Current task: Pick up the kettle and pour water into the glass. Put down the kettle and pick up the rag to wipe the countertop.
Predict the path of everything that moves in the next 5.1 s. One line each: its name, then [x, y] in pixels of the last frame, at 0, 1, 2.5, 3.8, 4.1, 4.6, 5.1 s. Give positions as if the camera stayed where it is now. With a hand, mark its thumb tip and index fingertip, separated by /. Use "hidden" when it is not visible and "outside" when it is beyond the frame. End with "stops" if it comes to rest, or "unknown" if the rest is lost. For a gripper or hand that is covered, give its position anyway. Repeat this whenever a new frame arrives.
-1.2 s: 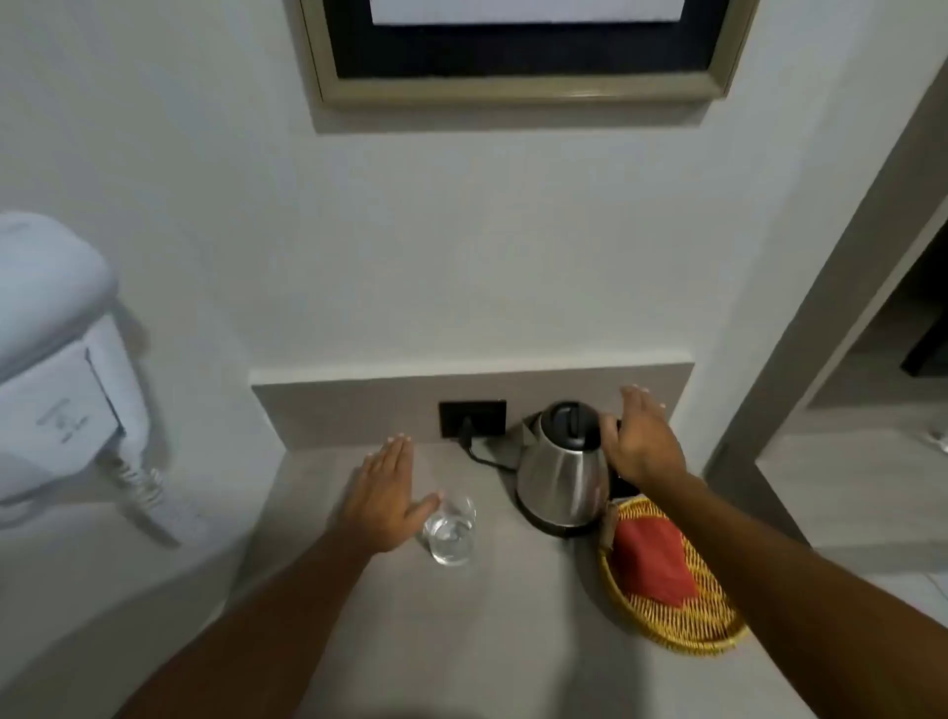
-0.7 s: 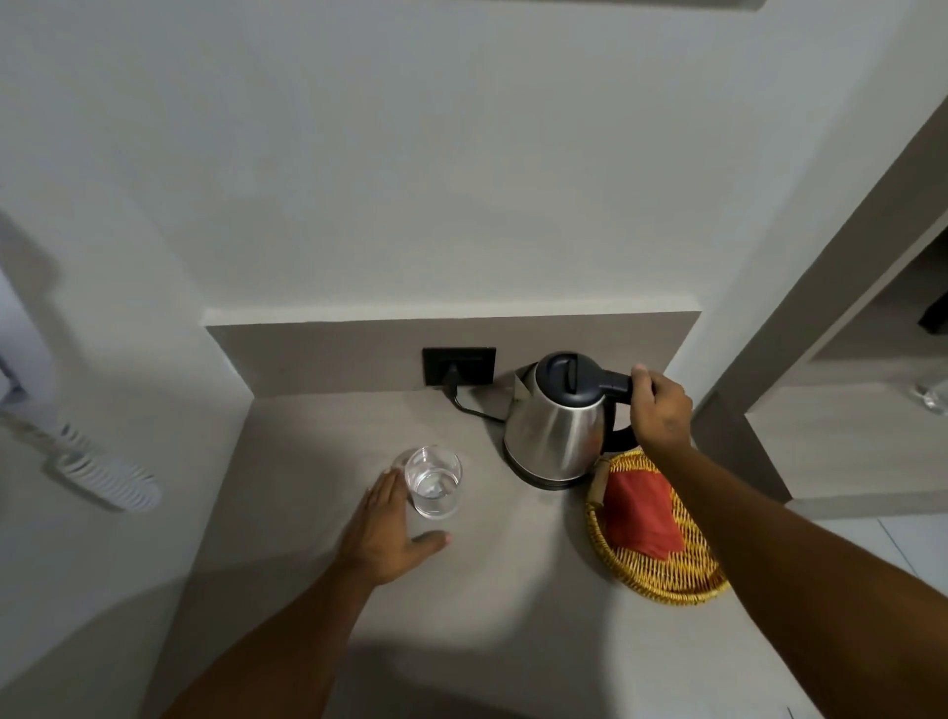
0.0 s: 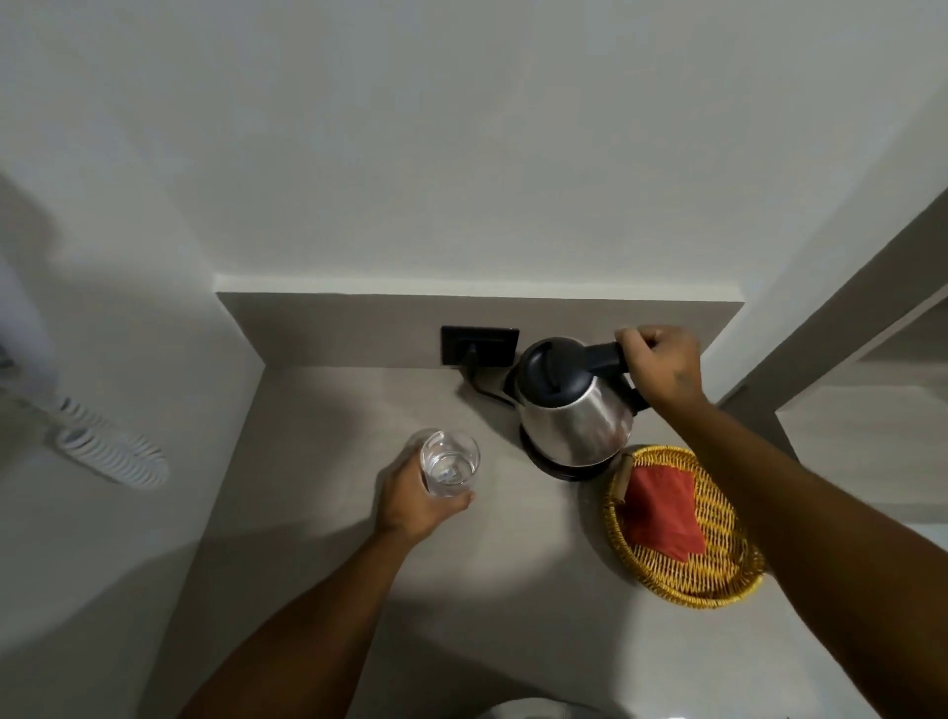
stainless steel kettle: [570, 403] [507, 383] [508, 403] [585, 408] stops
red rag: [662, 510] [662, 510] [662, 510] [662, 510] [662, 510] [655, 480] [539, 502]
left hand: [475, 500]/[440, 440] [471, 498]/[439, 447] [472, 499]/[444, 451] [475, 499]/[443, 442] [463, 513]/[424, 444] [456, 504]/[407, 449] [456, 503]/[408, 446]
right hand: [622, 332]/[618, 361] [431, 364]/[478, 363] [456, 351]/[497, 366] [677, 359]/[655, 389] [672, 459]/[678, 452] [646, 492]/[668, 460] [529, 544]/[533, 483]

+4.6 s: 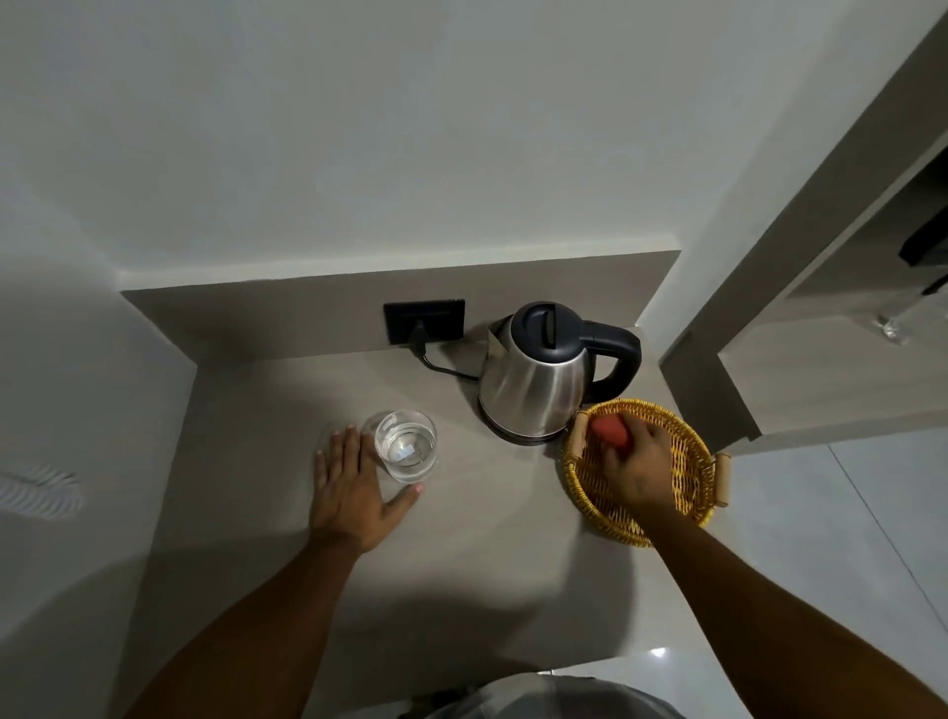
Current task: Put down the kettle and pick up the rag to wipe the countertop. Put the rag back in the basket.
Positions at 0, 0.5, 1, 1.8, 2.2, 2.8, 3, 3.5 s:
clear drinking glass: [404, 445] [404, 445] [407, 446] [357, 426] [351, 425] [405, 441] stops
red rag: [610, 434] [497, 470] [483, 475] [444, 442] [403, 469] [475, 469] [474, 469] [593, 453]
left hand: [419, 484]/[363, 435] [418, 483]/[363, 432] [431, 484]/[392, 420] [390, 455]/[349, 405] [389, 451]/[347, 410] [433, 470]/[396, 419] [436, 475]/[399, 423] [425, 500]/[377, 433]
right hand: [603, 447]/[622, 413] [495, 513]/[492, 453] [468, 497]/[479, 454] [436, 471]/[441, 432] [388, 505]/[385, 461] [465, 502]/[472, 458] [463, 501]/[469, 459] [571, 477]/[593, 433]

